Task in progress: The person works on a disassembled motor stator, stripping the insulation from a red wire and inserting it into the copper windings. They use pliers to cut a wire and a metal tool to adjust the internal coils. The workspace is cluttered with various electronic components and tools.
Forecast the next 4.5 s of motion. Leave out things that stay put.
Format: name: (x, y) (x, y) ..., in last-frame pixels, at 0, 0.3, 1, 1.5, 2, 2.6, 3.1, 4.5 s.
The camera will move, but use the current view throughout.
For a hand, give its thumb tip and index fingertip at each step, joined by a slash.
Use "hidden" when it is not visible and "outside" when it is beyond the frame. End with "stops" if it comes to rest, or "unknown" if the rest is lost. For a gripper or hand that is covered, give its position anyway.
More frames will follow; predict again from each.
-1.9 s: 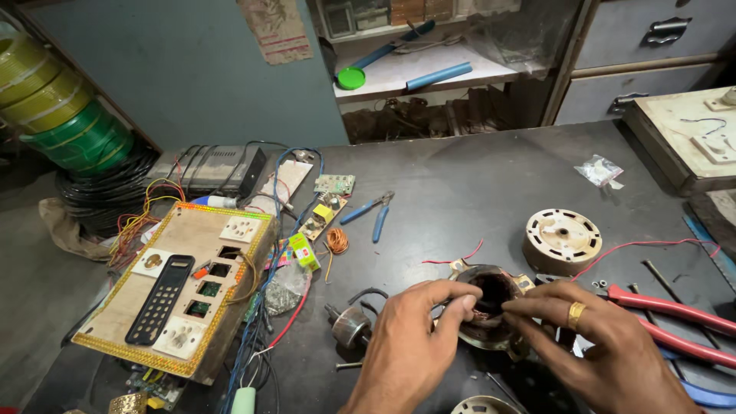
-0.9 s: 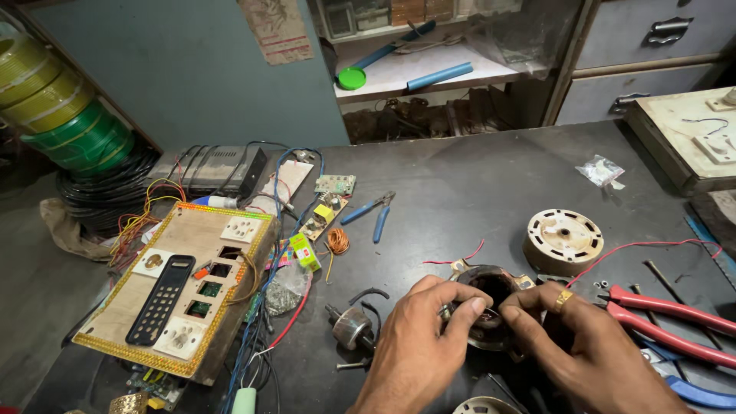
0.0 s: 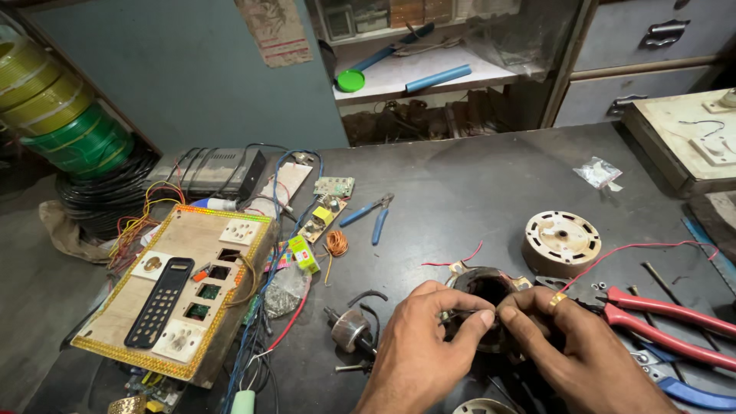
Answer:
right hand: (510, 320)/(503, 320) (508, 321)/(504, 311) (526, 336)/(516, 307) (526, 349)/(502, 311) (522, 335)/(513, 310) (515, 351)/(502, 316) (512, 319)/(507, 322) (520, 345)/(504, 311)

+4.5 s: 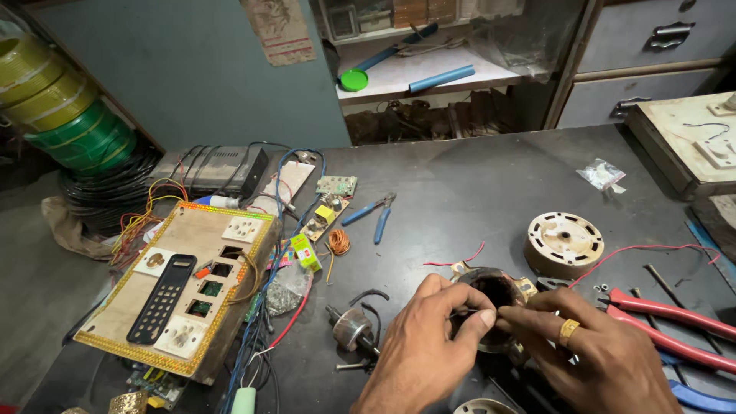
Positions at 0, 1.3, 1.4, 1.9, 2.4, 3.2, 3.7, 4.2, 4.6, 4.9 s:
thin black wire: hidden hidden hidden hidden hidden hidden hidden (453, 325) (394, 335) (375, 331)
left hand: (488, 318)/(484, 314) (483, 318)/(480, 314) (484, 320)/(481, 313) (487, 323)/(483, 317) (488, 326)/(482, 316) (483, 321)/(479, 316) (481, 320)/(474, 316) (473, 337)/(470, 325) (318, 349)/(337, 336) (272, 344)/(274, 329)
right hand: (522, 345)/(506, 311) (509, 338)/(509, 312) (511, 340)/(510, 298) (503, 329)/(507, 314) (502, 316)/(511, 295) (511, 329)/(508, 317) (496, 344)/(494, 314) (497, 335)/(498, 315) stops

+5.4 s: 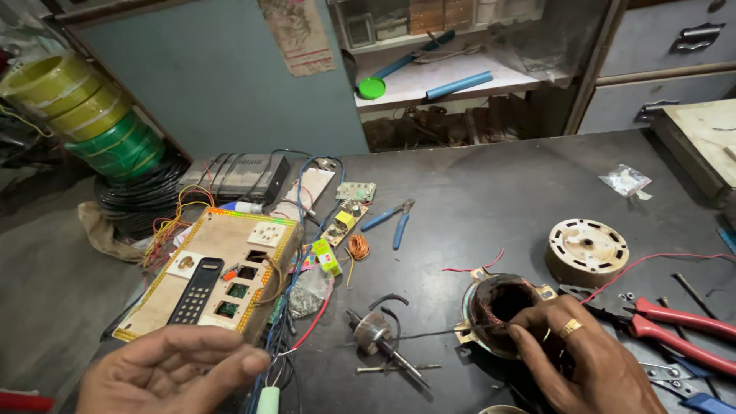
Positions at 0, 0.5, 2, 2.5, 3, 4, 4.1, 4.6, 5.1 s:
black insulation sleeve: hidden hidden hidden hidden hidden (491, 355) (493, 351) (471, 319) (510, 335)
thin black wire: (405, 337) (364, 364) stops
left hand: (242, 358)/(228, 342) (198, 348)/(242, 311) (501, 316)/(501, 307) (370, 351)/(353, 333) (402, 385)/(391, 372) (470, 385)/(476, 364) (483, 369)/(488, 359) (474, 334)/(485, 327) (496, 361)/(502, 338)
right hand: (520, 342)/(520, 326) (521, 347)/(518, 329) (548, 346)/(539, 316) (555, 348)/(550, 327) (554, 342)/(547, 322) (519, 370)/(512, 356) (517, 368)/(512, 356) (493, 386)/(496, 379) (541, 331)/(531, 315)

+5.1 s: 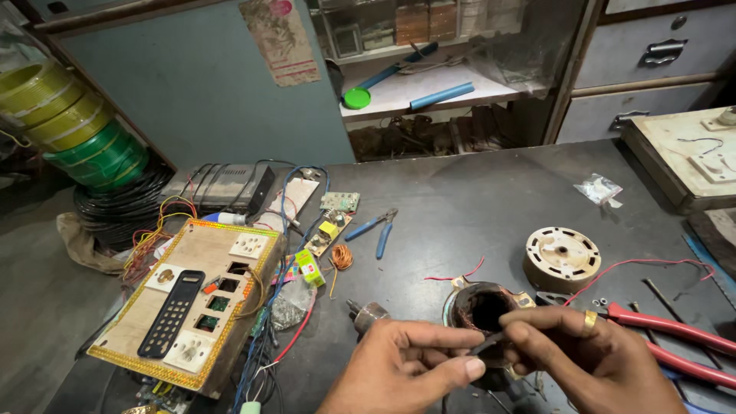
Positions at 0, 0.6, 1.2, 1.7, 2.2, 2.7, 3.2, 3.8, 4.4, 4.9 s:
red-handled pliers: (639, 329) (639, 329) (639, 329) (639, 329) (639, 329) (639, 329) (630, 329) (643, 309) (546, 363) (530, 367)
black insulation sleeve: (489, 342) (487, 344) (492, 346) (492, 342) (493, 339) (485, 337) (463, 311) (460, 277) (447, 311) hidden
long red wire: (633, 261) (633, 261) (633, 261) (633, 261) (633, 261) (633, 261) (633, 261) (607, 220) (408, 337) (397, 356)
round slotted motor end cap: (561, 256) (561, 256) (561, 256) (561, 256) (561, 256) (561, 256) (561, 256) (580, 241) stops
left hand: (473, 368)/(480, 345) (471, 360)/(470, 356) (473, 364)/(476, 333) (468, 364)/(474, 335) (483, 355)/(484, 329) (478, 347)/(483, 325) (458, 329)/(456, 316) (459, 342)/(470, 301) (459, 366)/(462, 301) (475, 375)/(481, 312)
right hand: (519, 337)/(509, 321) (514, 353)/(504, 340) (518, 358)/(506, 340) (519, 353)/(520, 342) (511, 354)/(506, 342) (517, 341)/(510, 326) (656, 370)/(663, 308) (603, 347)/(627, 297) (547, 369)/(542, 355) (525, 361)/(513, 368)

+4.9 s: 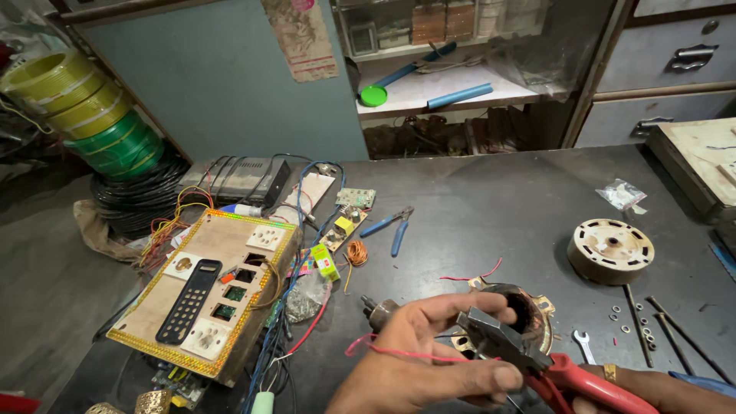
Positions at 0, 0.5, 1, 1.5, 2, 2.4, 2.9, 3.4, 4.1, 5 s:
red-handled pliers: (554, 373) (544, 362) (546, 354) (674, 324) (679, 337) stops
metal tweezers: (518, 404) (518, 404) (518, 404) (518, 404) (518, 404) (518, 404) (559, 402) (542, 329) (534, 331) (521, 327)
long red wire: (414, 354) (409, 355) (412, 351) (371, 315) (496, 398) stops
left hand: (505, 377)/(509, 314) (494, 369)/(498, 300) (486, 380)/(492, 295) (379, 335)/(332, 275) (256, 289)/(243, 275) (324, 279)/(314, 261) (484, 288)/(476, 267) (479, 283)/(486, 281) (481, 281)/(486, 285) (487, 281)/(476, 281)
right hand: (544, 366)/(531, 372) (577, 349)/(555, 372) (587, 346)/(560, 369) (646, 357)/(656, 334) (671, 380)/(697, 337) (624, 405)/(615, 367) outside (571, 370)/(560, 358) (564, 368)/(554, 354) (548, 359)/(543, 346)

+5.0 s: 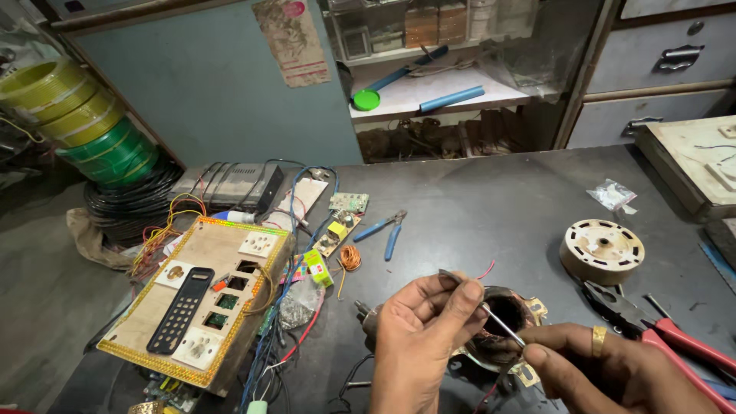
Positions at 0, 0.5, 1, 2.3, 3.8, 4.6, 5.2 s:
metal tweezers: (507, 329) (505, 326) (552, 319) (552, 345) (557, 327) (549, 324) (536, 316)
black insulation sleeve: (457, 282) (455, 278) (471, 284) (508, 341) (502, 315) (496, 314) (479, 290)
left hand: (475, 284)/(465, 285) (472, 285)/(466, 285) (466, 294)/(478, 279) (508, 354)/(517, 338) (306, 270)/(299, 259) (286, 270)/(270, 260) (506, 300)/(512, 291)
right hand: (538, 360)/(533, 348) (530, 359)/(530, 347) (585, 339)/(578, 330) (585, 357)/(578, 348) (597, 340)/(593, 338) (592, 338)/(581, 336) (569, 333)/(562, 335)

